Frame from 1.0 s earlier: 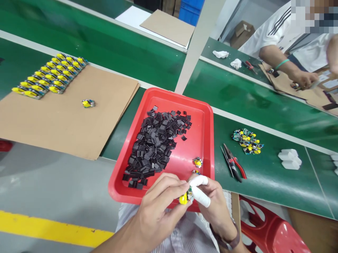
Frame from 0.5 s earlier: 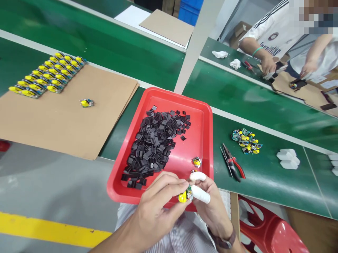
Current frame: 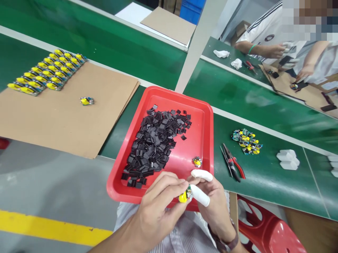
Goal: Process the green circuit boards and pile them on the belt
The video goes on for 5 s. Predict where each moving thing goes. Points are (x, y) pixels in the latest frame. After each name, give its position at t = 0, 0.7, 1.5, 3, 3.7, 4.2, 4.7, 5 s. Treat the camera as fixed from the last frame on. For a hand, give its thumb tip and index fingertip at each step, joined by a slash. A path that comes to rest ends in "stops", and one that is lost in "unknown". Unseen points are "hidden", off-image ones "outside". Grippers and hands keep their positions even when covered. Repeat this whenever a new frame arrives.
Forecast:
green circuit board with yellow transformer: (185, 195) (184, 194) (183, 193) (180, 191) (188, 177) (259, 140) hidden hidden
left hand: (183, 198)/(193, 188) (182, 196)/(192, 188) (181, 197)/(191, 188) (180, 196)/(187, 184) (179, 184)/(190, 175) unknown
right hand: (189, 189)/(194, 174) (189, 189)/(192, 173) (188, 190)/(192, 175) (185, 192)/(186, 183) (195, 184)/(198, 172) (268, 138)/(269, 136) (224, 155)/(220, 147) (188, 142)/(185, 142)

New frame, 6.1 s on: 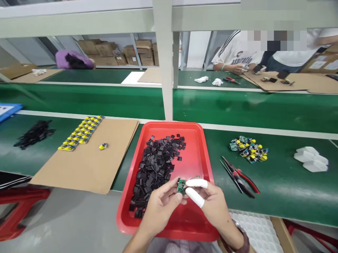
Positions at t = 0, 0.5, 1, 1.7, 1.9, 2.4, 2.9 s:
green circuit board with yellow transformer: (181, 186) (175, 190) (175, 194) (178, 196) (179, 199) (179, 202) (180, 203)
small black square piece: (185, 187) (182, 192) (178, 196) (180, 195) (182, 196) hidden hidden
left hand: (184, 194)/(184, 179) (174, 198)/(176, 181) (176, 200)/(176, 185) (181, 203)/(180, 190) (182, 207)/(181, 191) (179, 207)/(182, 193) (179, 209)/(183, 195)
right hand: (187, 192)/(186, 187) (187, 194)/(185, 190) (186, 203)/(178, 196) (187, 205)/(178, 200) (187, 199)/(181, 197) (186, 203)/(180, 202) (186, 201)/(180, 200)

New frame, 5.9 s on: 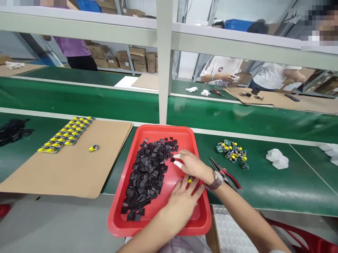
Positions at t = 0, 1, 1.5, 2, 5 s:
green circuit board with yellow transformer: (190, 181) (167, 185) (173, 187) (174, 186) (236, 149)
small black square piece: (173, 160) (175, 184) (178, 184) (178, 182) hidden
left hand: (193, 201)/(201, 187) (166, 192)/(168, 177) (171, 196)/(173, 183) (172, 197)/(173, 184) (132, 191)/(139, 183)
right hand: (176, 162)/(173, 160) (182, 190)/(176, 180) (179, 191)/(176, 188) (180, 192)/(177, 190) (229, 147)/(237, 138)

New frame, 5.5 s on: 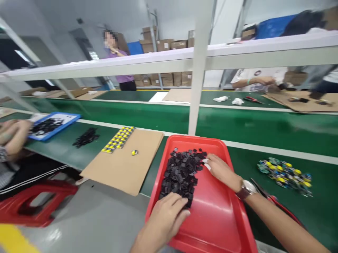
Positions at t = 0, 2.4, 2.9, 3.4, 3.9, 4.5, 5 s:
green circuit board with yellow transformer: (135, 153) (163, 171) (204, 206) (200, 204) (202, 205) (204, 209) (203, 212)
small black square piece: hidden (222, 211) (214, 207) (213, 206) (213, 203) (213, 202) (210, 203)
left hand: (187, 213)/(191, 205) (165, 171)/(165, 167) (205, 209)/(206, 196) (201, 202)/(199, 203) (204, 203)/(208, 197) (211, 215)/(210, 200) (208, 218)/(209, 204)
right hand: (204, 163)/(204, 166) (225, 211)/(227, 210) (216, 210)/(216, 204) (216, 208)/(215, 205) (217, 207)/(217, 205) (216, 208)/(214, 205) (215, 209)/(211, 206)

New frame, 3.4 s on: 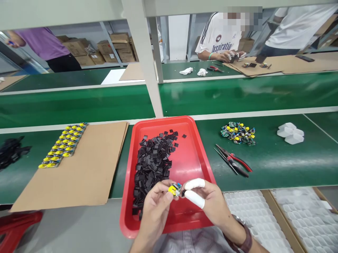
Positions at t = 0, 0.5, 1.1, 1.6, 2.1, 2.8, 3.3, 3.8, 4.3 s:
green circuit board with yellow transformer: (175, 190) (177, 189) (180, 192) (179, 194) (181, 196) (182, 197) (183, 196) (184, 195) (186, 198)
left hand: (172, 193)/(170, 193) (175, 192)/(179, 183) (183, 200)/(181, 186) (181, 203)/(181, 189) (182, 204)/(181, 190) (184, 206)/(183, 192) (185, 204)/(184, 190) (185, 204)/(184, 190) (184, 206)/(187, 194)
right hand: (186, 193)/(186, 190) (187, 191)/(187, 189) (187, 193)/(184, 191) (186, 193)/(182, 192) (185, 197)/(183, 190) (188, 198)/(185, 200) (187, 194)/(184, 194) (188, 195)/(184, 192) (190, 198)/(186, 199)

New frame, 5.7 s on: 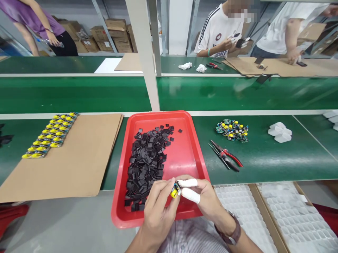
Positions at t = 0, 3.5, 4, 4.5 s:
bunch of yellow-topped circuit boards: hidden hidden (58, 147) (70, 147)
left hand: (174, 193)/(178, 181) (61, 148)/(53, 144) (66, 147)/(57, 142) (72, 147)/(63, 144)

